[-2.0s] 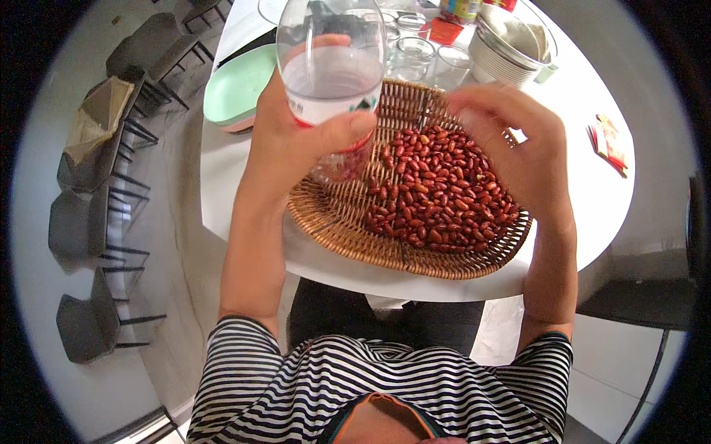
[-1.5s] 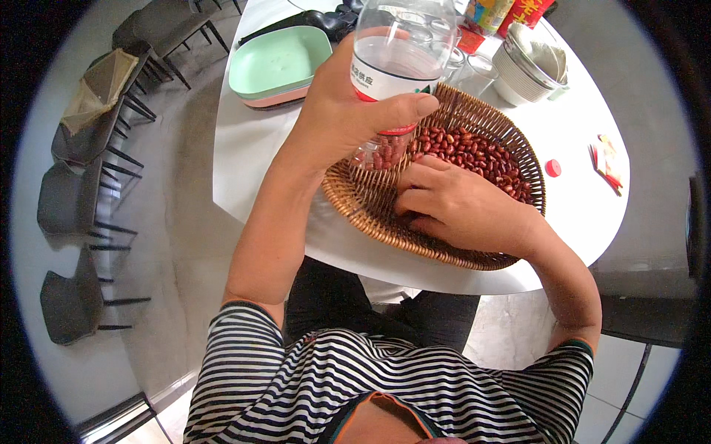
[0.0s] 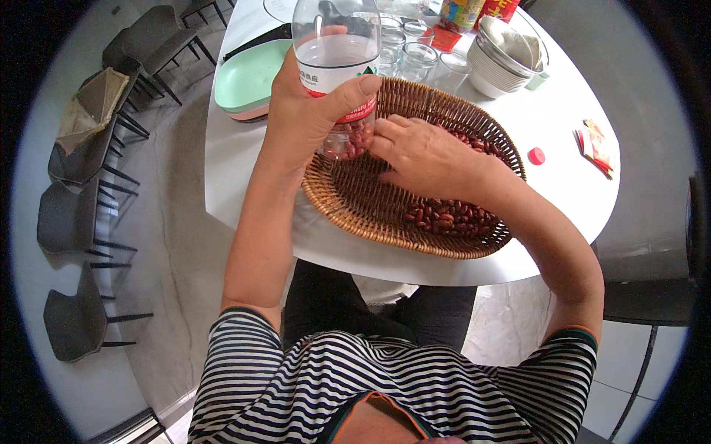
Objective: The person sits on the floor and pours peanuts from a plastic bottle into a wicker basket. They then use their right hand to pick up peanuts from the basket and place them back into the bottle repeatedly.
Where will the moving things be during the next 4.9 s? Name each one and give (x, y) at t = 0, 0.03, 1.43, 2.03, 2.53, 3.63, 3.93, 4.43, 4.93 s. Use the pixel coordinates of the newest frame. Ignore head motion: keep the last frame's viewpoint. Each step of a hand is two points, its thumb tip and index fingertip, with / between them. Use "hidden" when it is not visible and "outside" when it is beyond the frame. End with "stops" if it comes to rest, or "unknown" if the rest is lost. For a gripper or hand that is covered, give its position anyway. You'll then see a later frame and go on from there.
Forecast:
clear plastic bottle with red and white label: (338, 75) (338, 75) (418, 137) (411, 137) (416, 135) (417, 136) (421, 135) (424, 144) (427, 147)
left hand: (378, 83)/(346, 39) (377, 83)/(346, 40) (395, 196)/(419, 110) (392, 200)/(413, 111) (395, 197)/(416, 110) (398, 201)/(417, 111) (398, 195)/(420, 110) (396, 200)/(424, 116) (398, 206)/(423, 115)
right hand: (389, 170)/(386, 153) (395, 168)/(392, 152) (513, 103)/(504, 77) (458, 158)/(460, 153) (516, 120)/(511, 100) (456, 154)/(456, 150) (551, 87)/(532, 66) (545, 104)/(534, 77) (479, 110)/(479, 102)

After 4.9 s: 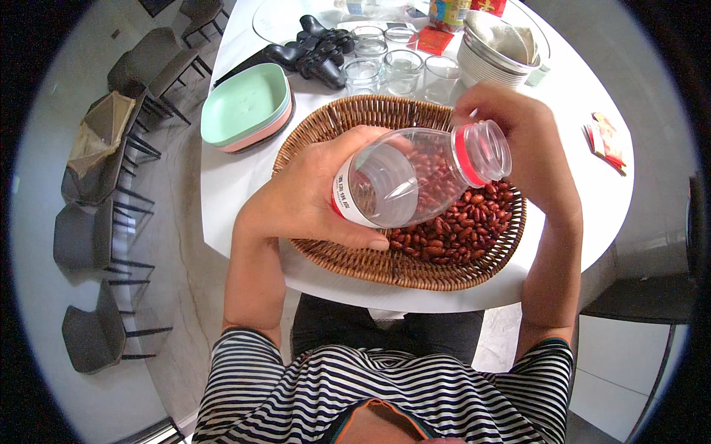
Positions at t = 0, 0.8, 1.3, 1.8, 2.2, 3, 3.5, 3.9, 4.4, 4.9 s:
small handful of red peanuts: hidden hidden hidden (524, 130) (536, 117) (515, 125) (501, 130) hidden hidden hidden
right hand: (469, 125)/(469, 115) (513, 132)/(520, 125) (450, 175)/(457, 172) (510, 143)/(507, 116) (515, 129)/(507, 94) (457, 183)/(460, 177) (502, 135)/(507, 104) (472, 154)/(475, 156) (472, 155)/(469, 154) (515, 131)/(508, 107)

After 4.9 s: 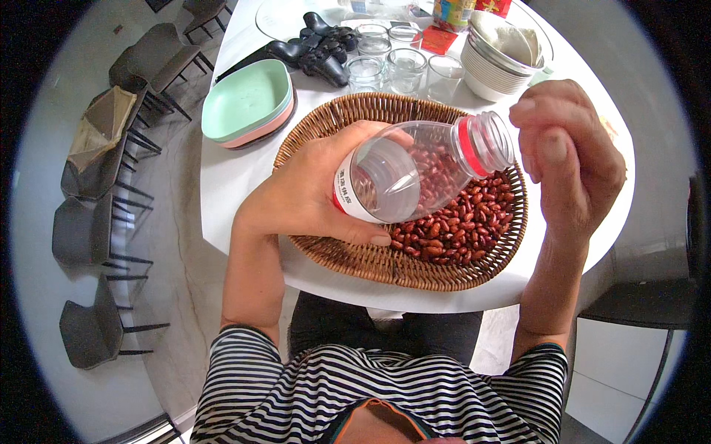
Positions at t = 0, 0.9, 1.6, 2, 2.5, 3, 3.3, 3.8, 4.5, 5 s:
clear plastic bottle with red and white label: (409, 171) (411, 171) (408, 168) (408, 168) (406, 169) (407, 168) (406, 169) (404, 171) (414, 172) (407, 154)
left hand: (384, 236)/(404, 138) (385, 238)/(406, 138) (385, 239)/(403, 135) (387, 241)/(404, 138) (384, 241)/(404, 136) (385, 240)/(403, 135) (384, 239)/(404, 135) (377, 237)/(404, 139) (388, 237)/(408, 139) (394, 225)/(401, 132)
right hand: (520, 132)/(513, 107) (525, 126)/(519, 100) (450, 188)/(456, 186) (455, 186)/(462, 186) (462, 188)/(465, 188) (458, 190)/(457, 184) (477, 139)/(474, 123) (530, 133)/(502, 84) (603, 112)/(540, 59) (496, 58)/(463, 64)

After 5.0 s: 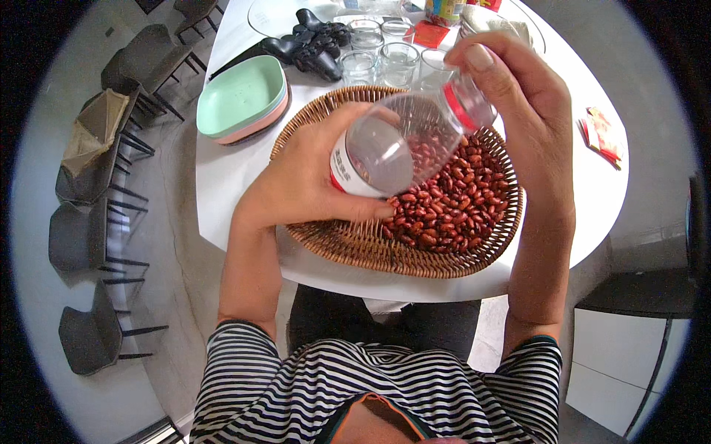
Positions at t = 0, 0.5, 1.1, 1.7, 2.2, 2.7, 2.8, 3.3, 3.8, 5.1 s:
clear plastic bottle with red and white label: (400, 142) (315, 106) (340, 110) (386, 138) (394, 151) (397, 158) (396, 158) (409, 165) (397, 159) (401, 162)
small handful of red peanuts: hidden hidden hidden hidden (485, 113) (491, 123) (491, 124) (492, 127) (492, 131) hidden
left hand: (389, 211)/(393, 121) (359, 132)/(318, 65) (376, 148)/(338, 76) (375, 212)/(383, 120) (378, 218)/(389, 124) (376, 221)/(393, 125) stops
right hand: (483, 46)/(452, 54) (396, 190)/(383, 173) (421, 222)/(422, 217) (458, 174)/(446, 165) (496, 115)/(494, 97) (500, 128)/(492, 106) (501, 128)/(488, 107) (463, 162)/(463, 162) (500, 132)/(498, 95) (448, 178)/(454, 177)

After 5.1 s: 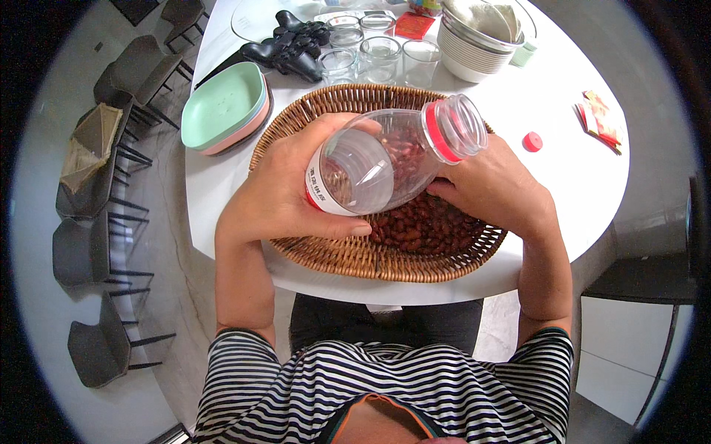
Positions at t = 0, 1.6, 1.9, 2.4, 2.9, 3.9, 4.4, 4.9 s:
clear plastic bottle with red and white label: (382, 160) (388, 163) (382, 161) (383, 159) (383, 160) (376, 159) (381, 171) (366, 179)
left hand: (362, 229)/(369, 119) (366, 229)/(377, 126) (362, 229)/(369, 120) (362, 247)/(368, 119) (366, 233)/(369, 124) (355, 236)/(360, 118) (357, 243)/(372, 134) (346, 257)/(358, 135)
right hand: (438, 173)/(445, 171) (533, 127)/(537, 111) (523, 90)/(499, 78) (437, 171)/(436, 166) (488, 136)/(490, 102) (506, 101)/(492, 74) (494, 104)/(475, 82) (428, 189)/(428, 169)

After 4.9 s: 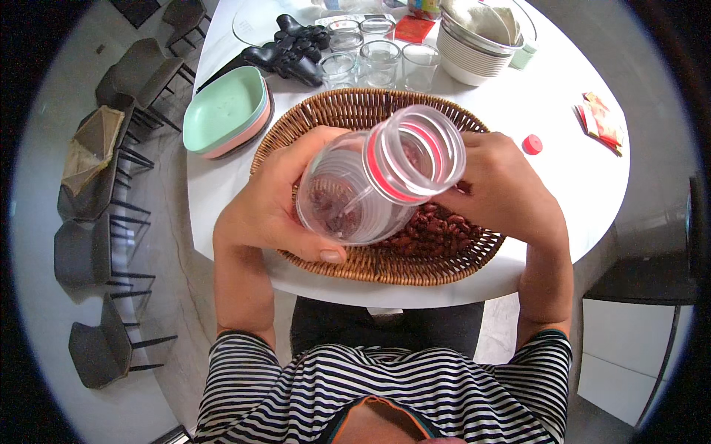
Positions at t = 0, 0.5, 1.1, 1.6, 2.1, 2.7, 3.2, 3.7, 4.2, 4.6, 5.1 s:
clear plastic bottle with red and white label: (367, 183) (373, 191) (370, 202) (377, 195) (378, 207) (374, 203) (381, 201) (386, 207) (384, 200) (389, 192) (388, 191)
small handful of red peanuts: hidden hidden hidden hidden (498, 198) hidden hidden hidden hidden hidden (509, 163)
left hand: (346, 261)/(359, 139) (354, 273)/(369, 143) (335, 294)/(367, 147) (342, 288)/(369, 143) (356, 286)/(384, 152) (349, 291)/(372, 151) (349, 285)/(381, 150) (353, 287)/(388, 156) (354, 278)/(379, 150) (363, 274)/(390, 148) (364, 271)/(387, 149)
right hand: (429, 193)/(428, 174) (484, 220)/(506, 176) (434, 207)/(437, 203) (448, 161)/(445, 141) (491, 221)/(493, 168) (438, 178)/(442, 169) (503, 117)/(495, 91) (499, 174)/(469, 135) (431, 211)/(435, 204) (551, 133)/(542, 84) (497, 200)/(470, 122)

